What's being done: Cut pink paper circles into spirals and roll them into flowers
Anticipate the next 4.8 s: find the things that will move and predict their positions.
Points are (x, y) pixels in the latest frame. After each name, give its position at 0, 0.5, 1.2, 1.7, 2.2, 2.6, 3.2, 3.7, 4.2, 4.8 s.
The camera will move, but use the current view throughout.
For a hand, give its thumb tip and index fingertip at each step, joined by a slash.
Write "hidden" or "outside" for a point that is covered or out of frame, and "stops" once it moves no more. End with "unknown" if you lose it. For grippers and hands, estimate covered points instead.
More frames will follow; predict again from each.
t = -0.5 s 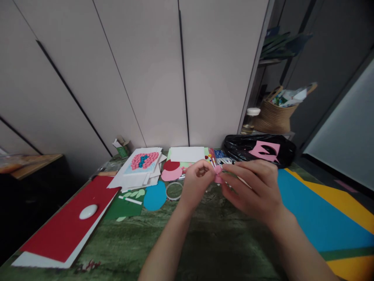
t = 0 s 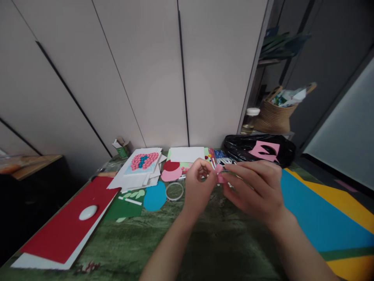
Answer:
pink rolled paper flower: (220, 173) (225, 170) (224, 169) (224, 169) (223, 169) (221, 169) (220, 174) (221, 176) (218, 182) (220, 185)
left hand: (218, 168)/(213, 174) (224, 174)/(227, 171) (227, 175)/(226, 171) (228, 175)/(227, 173) (227, 175)/(227, 175) (225, 175)/(224, 176) (218, 171)/(220, 182) (218, 176)/(219, 182) (212, 180)/(215, 183) (217, 192)/(218, 190)
right hand: (224, 179)/(225, 178) (228, 174)/(231, 173) (228, 174)/(230, 172) (226, 175)/(230, 173) (226, 175)/(230, 174) (227, 176)/(227, 173) (228, 178)/(227, 177) (227, 178)/(225, 177) (223, 180)/(223, 182) (224, 184)/(227, 188)

